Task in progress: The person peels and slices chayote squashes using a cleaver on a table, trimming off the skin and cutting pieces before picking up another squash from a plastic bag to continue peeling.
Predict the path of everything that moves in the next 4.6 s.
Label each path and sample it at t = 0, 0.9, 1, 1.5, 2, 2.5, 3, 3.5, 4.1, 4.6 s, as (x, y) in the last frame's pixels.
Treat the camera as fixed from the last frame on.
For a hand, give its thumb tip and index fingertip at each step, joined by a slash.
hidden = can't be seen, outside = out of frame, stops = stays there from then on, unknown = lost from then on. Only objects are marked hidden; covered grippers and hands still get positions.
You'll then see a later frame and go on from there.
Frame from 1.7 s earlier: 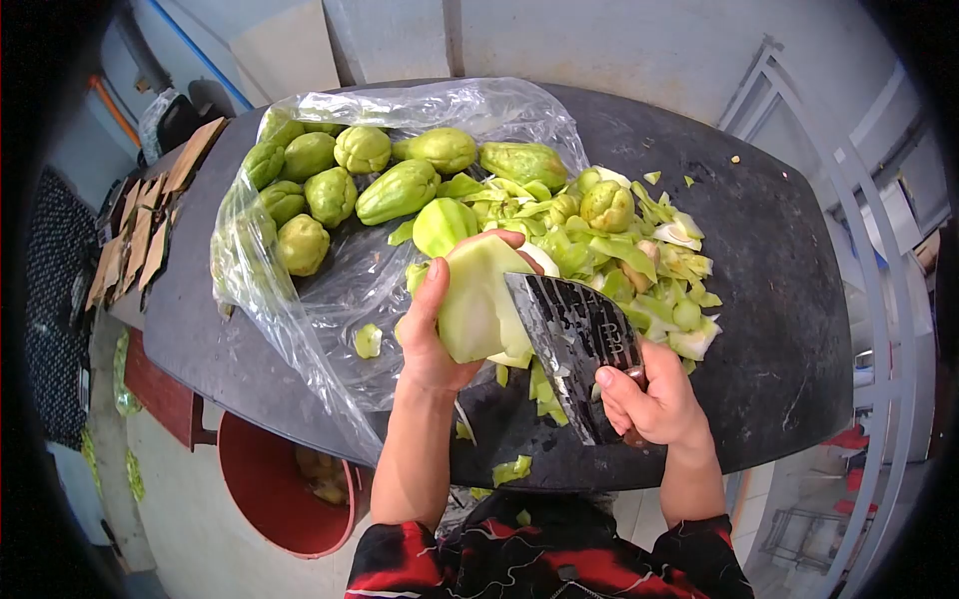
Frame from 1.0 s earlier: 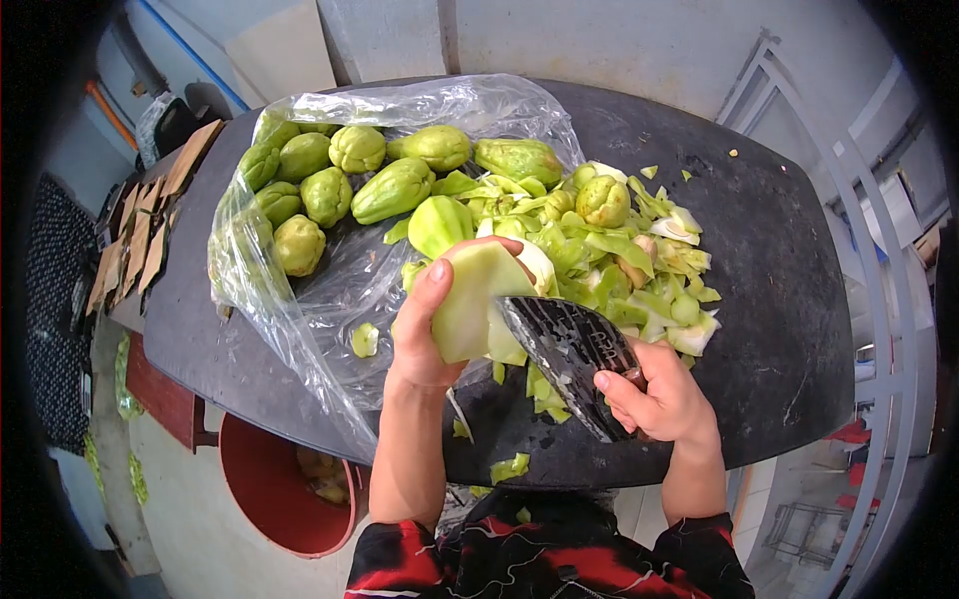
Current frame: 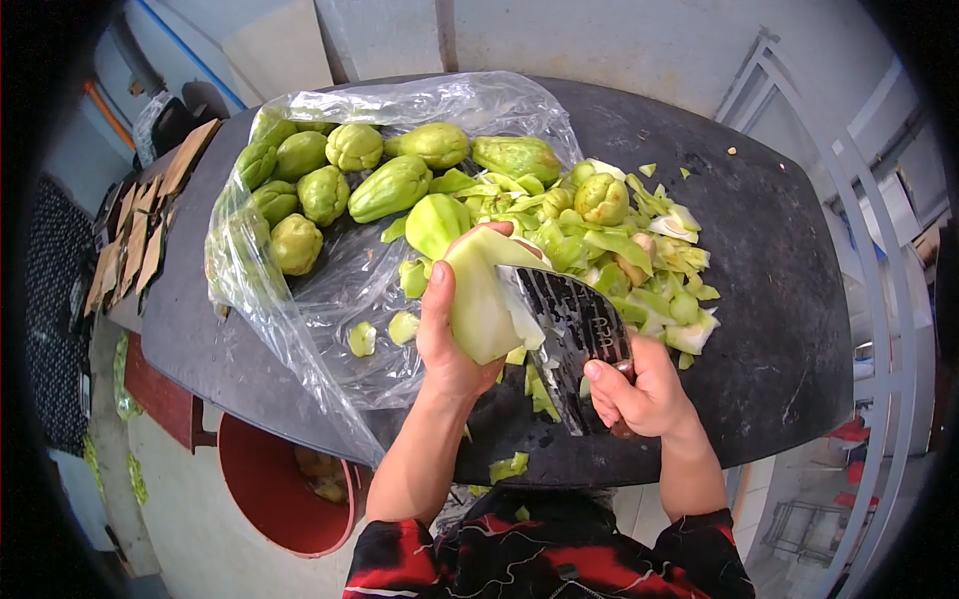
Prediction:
black cleaver with wooden handle: (572, 337) (596, 318) (600, 318) (620, 306) (661, 297) (648, 309) (645, 311) (661, 296) (655, 305) (644, 314)
peeled chayote half: (487, 294) (501, 282) (499, 280) (437, 269) (228, 431) (327, 466) hidden hidden hidden hidden
left hand: (425, 260)/(500, 226) (553, 305)/(488, 219) (540, 296)/(485, 218) (444, 255)/(415, 206) (221, 431)/(196, 414) (329, 472)/(318, 460) (218, 403)/(197, 389) (567, 359)/(587, 335) (461, 255)/(434, 186) (465, 253)/(452, 201)
right hand: (590, 369)/(578, 360) (611, 353)/(598, 331) (613, 352)/(599, 331) (630, 345)/(619, 319) (678, 331)/(669, 322) (672, 336)/(666, 339) (668, 337)/(660, 340) (679, 323)/(669, 328) (679, 324)/(671, 338) (668, 333)/(661, 341)

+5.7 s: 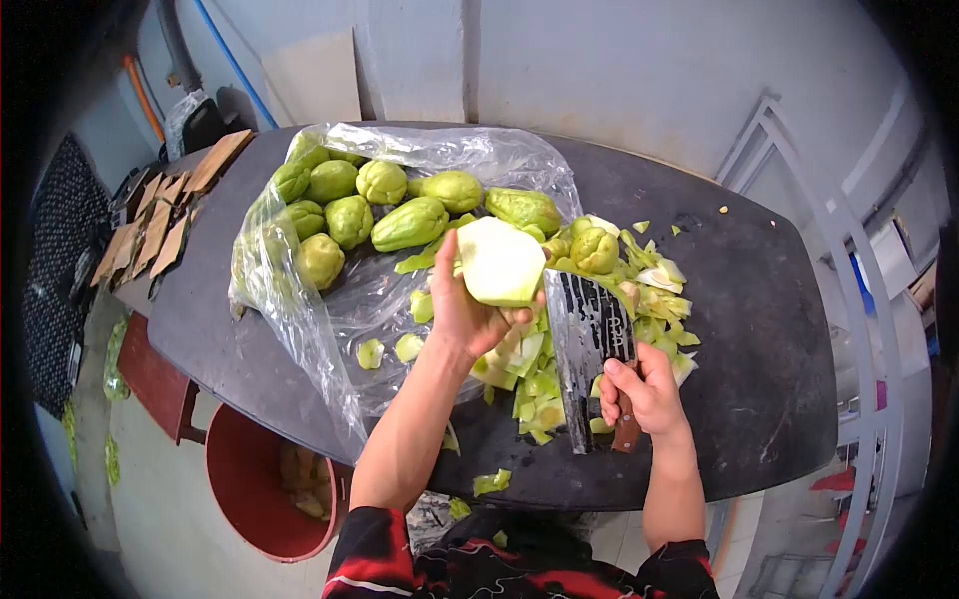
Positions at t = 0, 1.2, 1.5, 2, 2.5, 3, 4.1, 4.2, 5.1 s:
black cleaver with wooden handle: (592, 344) (581, 350) (583, 346) (586, 349) (531, 361) (525, 381) (537, 344) (539, 343) (599, 348)
peeled chayote half: (499, 262) (514, 308) (529, 318) (540, 329) (473, 284) (474, 289) (534, 304) (534, 305) (513, 307)
left hand: (441, 228)/(515, 228) (496, 296)/(528, 247) (517, 311)/(545, 260) (535, 321)/(561, 269) (462, 350)/(441, 225) (430, 376)/(429, 237) (563, 344)/(515, 244) (566, 354)/(516, 243) (486, 333)/(518, 256)
right hand: (608, 362)/(612, 373) (593, 364)/(594, 373) (593, 360)/(594, 368) (597, 366)/(601, 378) (558, 412)/(565, 391) (557, 417)/(557, 398) (557, 397)/(569, 384) (558, 395)/(570, 383) (613, 370)/(622, 383)

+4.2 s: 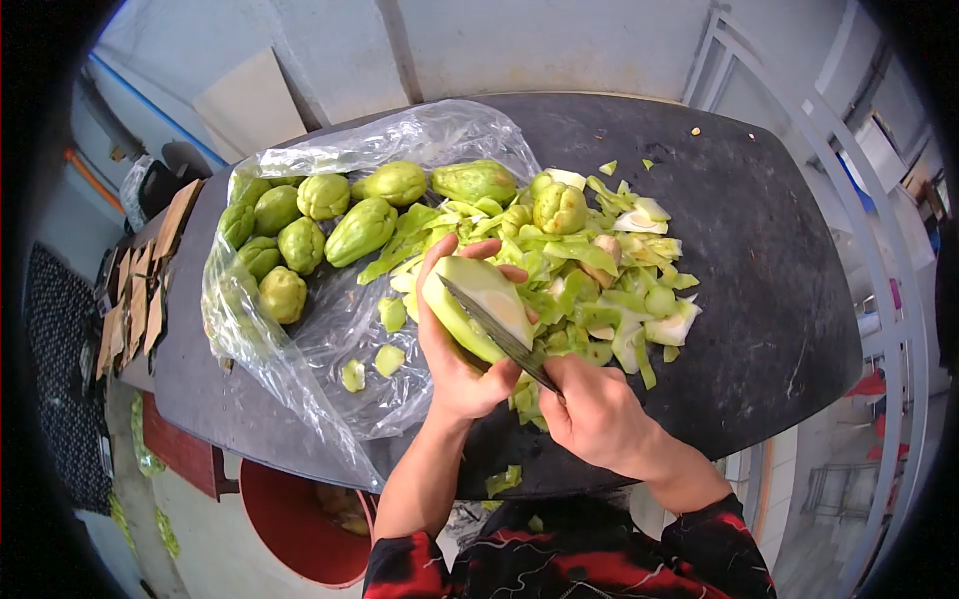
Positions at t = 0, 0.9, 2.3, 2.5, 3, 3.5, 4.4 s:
black cleaver with wooden handle: (505, 340) (577, 328) (567, 334) (571, 346) (563, 334) (558, 331) (602, 261)
peeled chayote half: (477, 308) (463, 309) (501, 335) (500, 339) (496, 319) (480, 288) (525, 318)
left hand: (526, 358)/(447, 236) (436, 348)/(461, 245) (469, 382)/(493, 285) (468, 383)/(507, 280) (492, 323)/(471, 254) (491, 279)/(454, 242) (456, 270)/(526, 264)
right hand: (540, 392)/(548, 379) (597, 351)/(611, 362) (578, 359)/(594, 378) (582, 359)/(596, 376) (572, 358)/(579, 363) (577, 322)/(567, 318) (543, 353)/(607, 296)

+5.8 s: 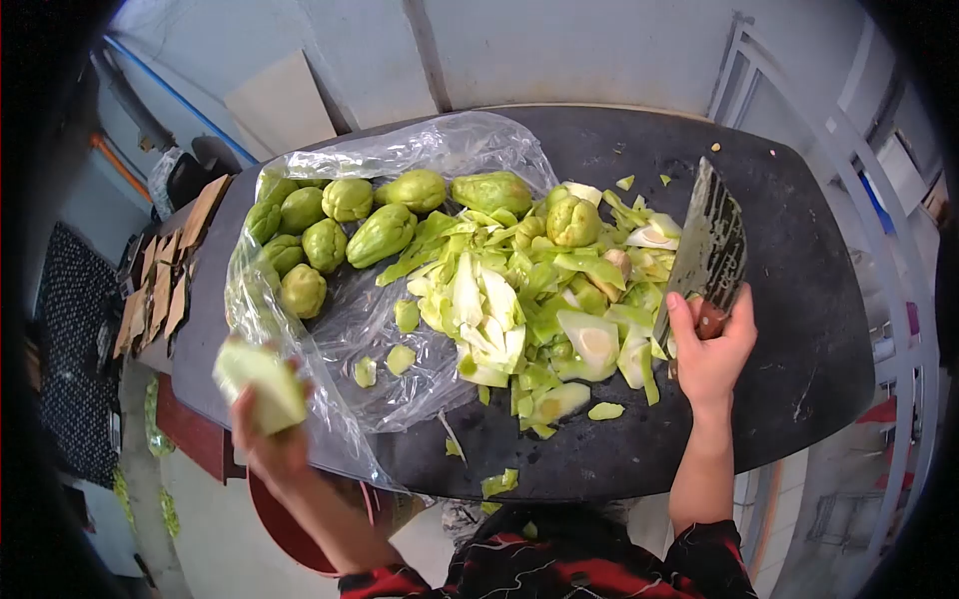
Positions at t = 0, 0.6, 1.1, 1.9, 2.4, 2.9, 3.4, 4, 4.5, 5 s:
black cleaver with wooden handle: (707, 252) (682, 262) (680, 262) (645, 282) (522, 359) (462, 369) (509, 342) (544, 284) (516, 340) (433, 380)
whole green chayote: (381, 235) (381, 235) (381, 235) (392, 238) (483, 286) (455, 296) (459, 313) (396, 308) (421, 295) (435, 299)
left hand: (242, 391)/(239, 346) (361, 488)/(371, 496) (280, 337)/(261, 310) (411, 245)/(396, 204) (504, 333)/(463, 247) (473, 324)/(438, 259) (468, 376)/(458, 272) (351, 324)/(419, 262) (444, 336)/(412, 258) (468, 320)/(406, 262)
right hand: (674, 295)/(701, 303) (656, 304)/(681, 305) (655, 307)/(679, 306) (635, 325)/(657, 315) (568, 374)/(556, 359) (514, 378)/(502, 364) (552, 353)/(546, 343) (583, 315)/(584, 309) (562, 351)/(551, 343) (484, 388)/(474, 383)

